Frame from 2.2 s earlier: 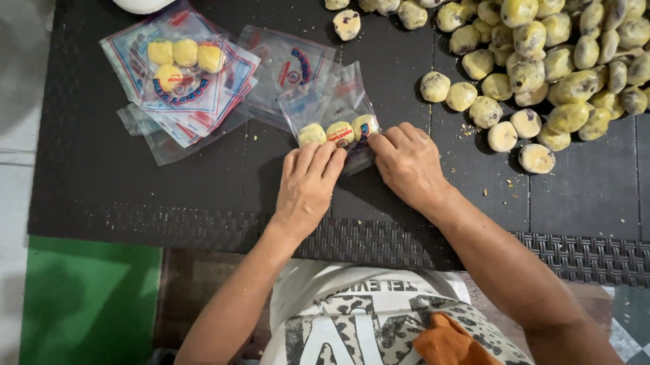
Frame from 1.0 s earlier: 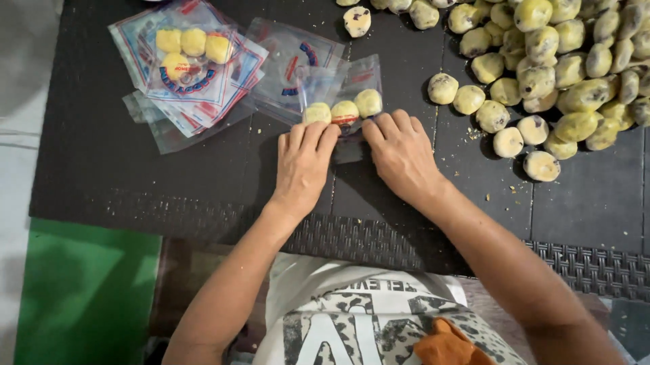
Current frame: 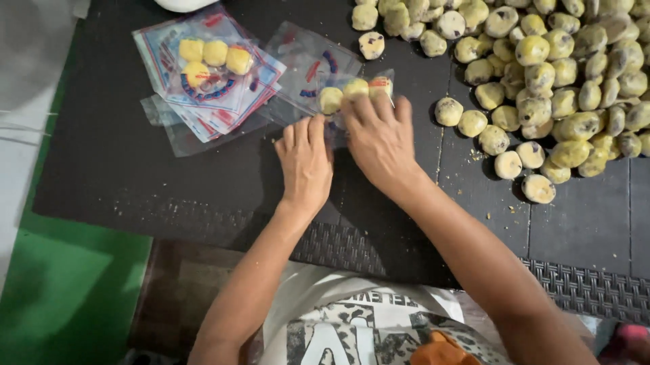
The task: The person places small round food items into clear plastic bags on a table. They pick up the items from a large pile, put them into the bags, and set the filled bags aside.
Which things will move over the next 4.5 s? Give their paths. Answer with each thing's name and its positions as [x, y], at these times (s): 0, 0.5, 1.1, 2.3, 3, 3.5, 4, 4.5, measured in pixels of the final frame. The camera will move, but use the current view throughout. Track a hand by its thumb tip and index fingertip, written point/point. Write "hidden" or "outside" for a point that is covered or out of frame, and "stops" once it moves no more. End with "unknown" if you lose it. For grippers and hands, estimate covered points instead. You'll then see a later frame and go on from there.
clear printed plastic bag: [353, 107] [332, 102] [347, 112] [362, 117] [364, 123] [370, 124] [365, 121] [360, 123]
round yellow pastry: [448, 112] [448, 112] [448, 112] [394, 158] hidden hidden hidden hidden
round yellow pastry: [472, 123] [472, 123] [472, 123] [472, 123] [402, 158] [397, 145] hidden hidden
left hand: [322, 143]/[322, 123] [327, 138]/[326, 142] [342, 145]/[350, 120] [378, 142]/[382, 121] [380, 145]/[387, 122] [385, 153]/[393, 131] [388, 156]/[392, 138] [386, 155]/[387, 137]
right hand: [349, 127]/[346, 108] [321, 103]/[325, 90] [384, 133]/[388, 102] [392, 172]/[400, 154] [394, 178]/[412, 161] [471, 111]/[494, 87] [530, 48]/[536, 51] [423, 162]/[422, 150]

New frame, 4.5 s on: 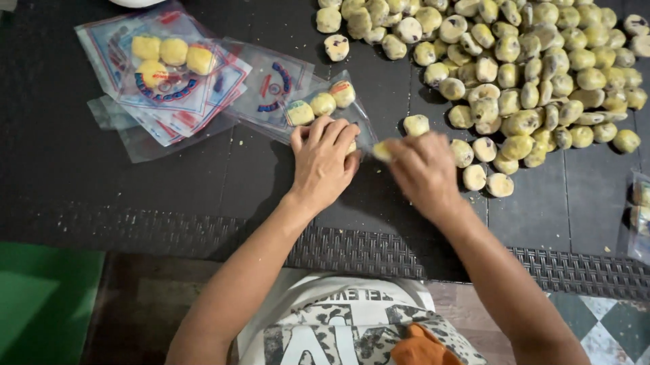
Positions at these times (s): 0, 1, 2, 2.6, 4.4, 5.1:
clear printed plastic bag: [329, 120] [315, 112] [335, 106] [348, 99] hidden outside
clear printed plastic bag: [267, 87] [267, 87] [267, 87] [267, 87] [340, 102] [360, 197]
round yellow pastry: [384, 151] [355, 137] hidden hidden hidden hidden
left hand: [355, 151]/[356, 132] [356, 146]/[359, 120] [307, 127]/[312, 125] [305, 138]/[317, 134] [314, 92]/[316, 90] [343, 181]/[333, 176]
right hand: [391, 156]/[390, 144] [356, 142]/[359, 142] [345, 142]/[344, 134] [309, 124]/[318, 103] [550, 179]/[598, 102] [376, 182]/[387, 164]

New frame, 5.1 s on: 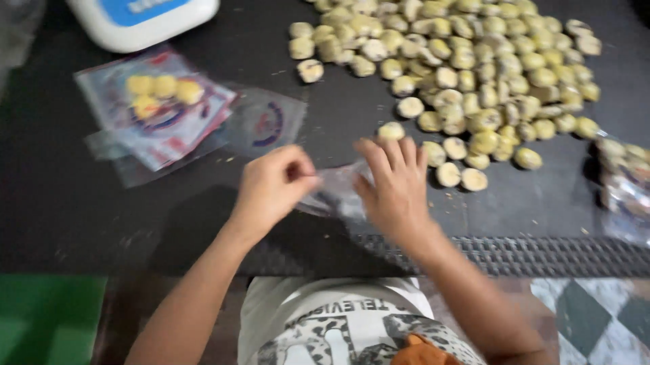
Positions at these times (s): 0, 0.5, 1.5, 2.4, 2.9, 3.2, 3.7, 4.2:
clear printed plastic bag: [335, 193] [337, 186] [371, 185] [316, 149] [326, 145] [336, 147] [336, 149] [337, 153]
round yellow pastry: [433, 154] [433, 154] [433, 154] [433, 154] [433, 154] [432, 155] [364, 175] [363, 177]
round yellow pastry: [390, 132] [390, 132] [390, 132] [369, 161] hidden hidden hidden hidden
left hand: [320, 181]/[310, 176] [335, 194]/[329, 192] [346, 172]/[342, 174] [333, 173]/[334, 150] [341, 171]/[345, 144] [344, 170]/[354, 143] stops
right hand: [349, 179]/[356, 161] [334, 202]/[352, 185] [378, 167]/[371, 183] [369, 168]/[378, 148] [348, 180]/[343, 151] [429, 167]/[442, 146] [364, 192]/[375, 173] [363, 184]/[376, 173]

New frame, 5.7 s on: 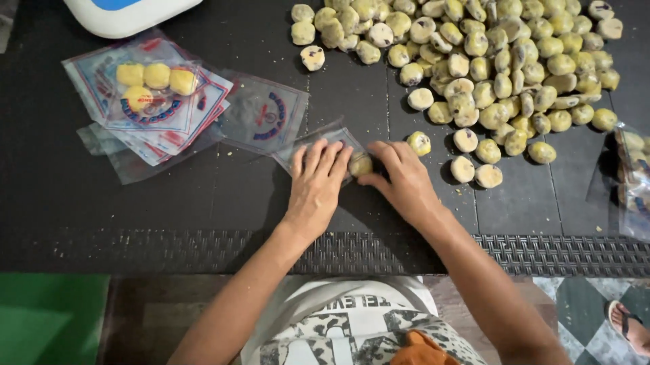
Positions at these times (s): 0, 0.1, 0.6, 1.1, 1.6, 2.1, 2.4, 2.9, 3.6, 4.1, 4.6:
clear printed plastic bag: [325, 154] [320, 149] [316, 137] [316, 133] [314, 134] [319, 130] [340, 126] [343, 127] [338, 130] [340, 131] [330, 131]
round yellow pastry: [360, 163] [355, 156] [343, 145] [343, 137] [336, 118] [329, 103] [338, 98] [342, 101] [343, 102] [343, 101] [339, 104]
round pale pastry: [462, 169] [462, 169] [462, 169] [462, 169] [462, 169] [462, 169] [462, 169] [471, 160] [370, 150] hidden hidden
round pale pastry: [465, 140] [465, 140] [465, 140] [465, 140] [465, 140] [465, 140] [465, 140] [465, 140] [469, 135] [379, 167] hidden
left hand: [345, 168]/[349, 148] [344, 168]/[349, 146] [316, 162]/[319, 154] [309, 159]/[308, 157] [301, 157]/[305, 140] [313, 163]/[325, 131] [360, 151]/[361, 126] [358, 153]/[365, 128] [373, 160]/[372, 132] [362, 155]/[372, 135] [360, 163]/[371, 145]
right hand: [358, 177]/[369, 145] [351, 167]/[359, 140] [350, 158]/[352, 158] [355, 159]/[346, 152] [353, 160]/[342, 135] [372, 155]/[371, 116] [411, 166]/[419, 146] [461, 171]/[472, 155] [458, 147]/[468, 127] [387, 164]/[394, 156] [362, 167]/[374, 136]

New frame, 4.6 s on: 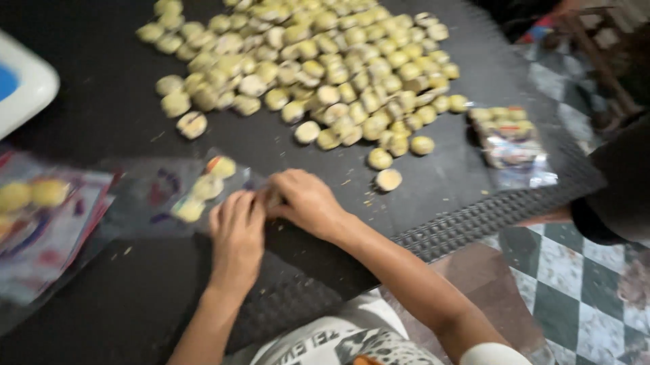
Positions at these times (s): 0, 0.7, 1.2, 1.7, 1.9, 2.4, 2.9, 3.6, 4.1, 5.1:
clear printed plastic bag: [221, 195] [197, 202] [193, 196] [208, 188] [264, 202] hidden hidden hidden hidden [457, 124]
clear printed plastic bag: [147, 198] [147, 198] [147, 198] [147, 198] [147, 198] [147, 198] [147, 198] [183, 186] [199, 194] [247, 193]
round yellow pastry: [220, 167] [206, 171] [218, 163] [227, 160] [266, 180] hidden hidden hidden hidden hidden
left hand: [259, 216]/[263, 196] [238, 222]/[243, 209] [213, 223]/[213, 213] [213, 221]/[218, 222] [232, 236]/[242, 245] [120, 224]/[99, 198] [84, 235]/[66, 237] [198, 207]/[197, 209] [220, 226]/[218, 226] [273, 232]/[275, 215]
right hand: [270, 214]/[270, 182] [245, 208]/[249, 205] [248, 205]/[238, 196] [222, 215]/[219, 210] [263, 231]/[264, 225] [530, 94]/[527, 92] [380, 135]/[375, 132] [255, 201]/[228, 179] [224, 214]/[219, 209] [293, 141]/[296, 135]

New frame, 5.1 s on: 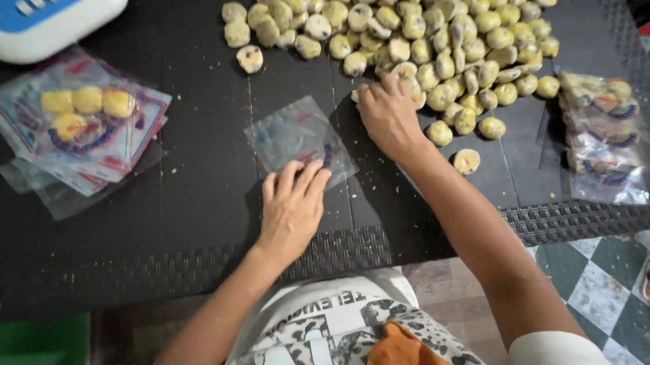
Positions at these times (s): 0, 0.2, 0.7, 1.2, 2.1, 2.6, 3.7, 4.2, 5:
clear printed plastic bag: [300, 145] [294, 150] [303, 139] [316, 148] [316, 153] [310, 155] [297, 151] [293, 135] [296, 124]
round pale pastry: [360, 95] [359, 146] hidden hidden hidden hidden hidden hidden hidden
round yellow pastry: hidden hidden hidden [407, 89] [333, 163] hidden hidden hidden hidden
round yellow pastry: [439, 133] [439, 133] [439, 133] [439, 133] [439, 133] [368, 180] hidden hidden hidden
round yellow pastry: [391, 103] [391, 103] [391, 103] [391, 103] [391, 103] [391, 103] [391, 103] [391, 103] [373, 113]
left hand: [319, 190]/[325, 172] [317, 181]/[319, 164] [330, 175]/[331, 152] [330, 176]/[335, 147] [334, 170]/[331, 141] [331, 170]/[337, 146] [285, 182]/[271, 169] [266, 171]/[270, 149] [299, 164]/[309, 140]
right hand: [358, 99]/[363, 92] [361, 141]/[367, 133] [341, 172]/[344, 158] [398, 105]/[409, 78] [419, 157]/[408, 149] [363, 191]/[375, 174] [323, 169]/[327, 166] [324, 169]/[312, 141] [371, 132]/[380, 105]

